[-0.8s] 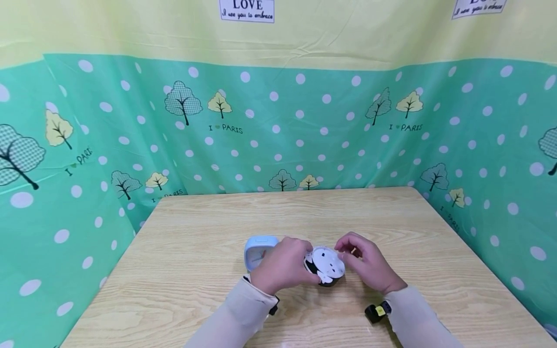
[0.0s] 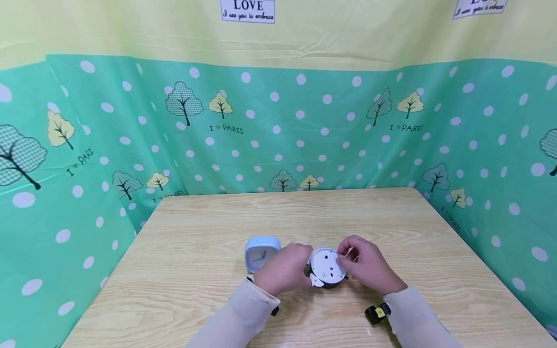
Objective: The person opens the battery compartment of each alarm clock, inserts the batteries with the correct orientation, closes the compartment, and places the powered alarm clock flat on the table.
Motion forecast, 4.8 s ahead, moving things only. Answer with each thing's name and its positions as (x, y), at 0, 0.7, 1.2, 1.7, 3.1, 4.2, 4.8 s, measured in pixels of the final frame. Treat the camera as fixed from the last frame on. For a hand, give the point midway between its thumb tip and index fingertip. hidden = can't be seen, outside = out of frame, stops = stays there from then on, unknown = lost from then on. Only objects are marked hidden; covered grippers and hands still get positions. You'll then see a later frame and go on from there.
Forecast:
left hand: (308, 275) (310, 267) (318, 272) (315, 270) stops

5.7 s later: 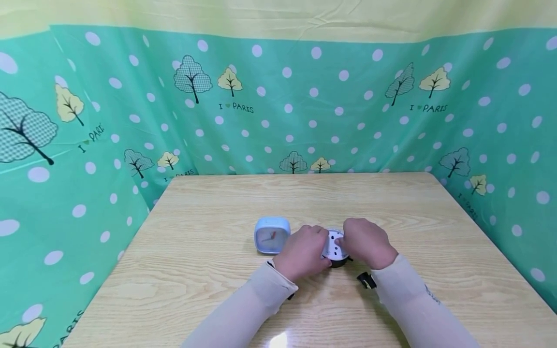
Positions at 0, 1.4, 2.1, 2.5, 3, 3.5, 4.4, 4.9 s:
white battery cover: (340, 247) (342, 247) (344, 241) (349, 233) (354, 233) (354, 237) stops
right hand: (340, 246) (340, 246) (344, 243) (353, 235) (356, 234) (356, 238) stops

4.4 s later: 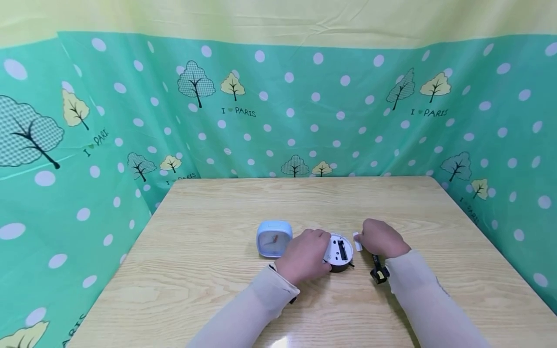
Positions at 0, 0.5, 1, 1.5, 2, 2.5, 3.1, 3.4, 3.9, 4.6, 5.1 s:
black battery: (377, 261) (377, 261) (377, 261) (377, 261) (376, 260) (375, 256) (373, 248) (372, 245) (369, 243) (366, 241) (361, 240)
right hand: (359, 243) (361, 243) (365, 248) (368, 256) (373, 265) (378, 264) (376, 257) (373, 252) (367, 249) (363, 246) (361, 245)

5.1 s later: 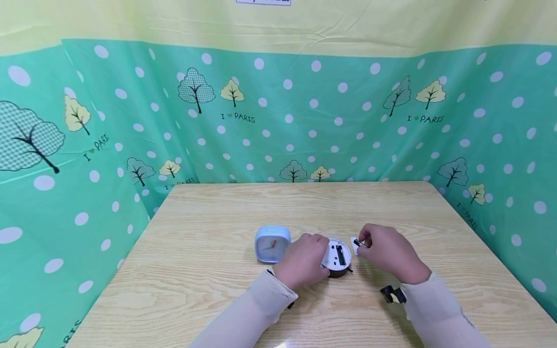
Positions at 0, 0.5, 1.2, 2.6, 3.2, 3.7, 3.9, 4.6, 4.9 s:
black battery: (359, 244) (356, 245) (355, 246) (347, 249) (346, 251) (342, 251) stops
right hand: (359, 249) (357, 250) (355, 251) (347, 253) (341, 254) (337, 258) stops

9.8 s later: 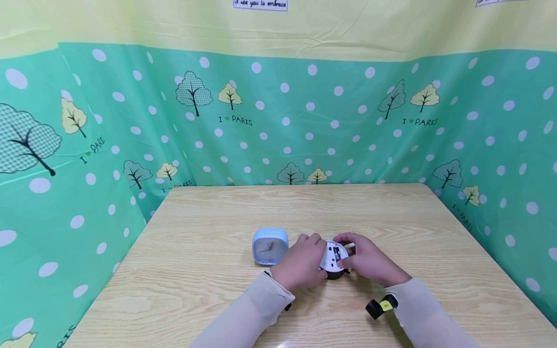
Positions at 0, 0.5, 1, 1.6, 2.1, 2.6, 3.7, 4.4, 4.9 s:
right hand: (333, 253) (334, 253) (338, 247) (352, 250) (353, 257) (356, 256) (357, 248) (352, 254) (358, 253)

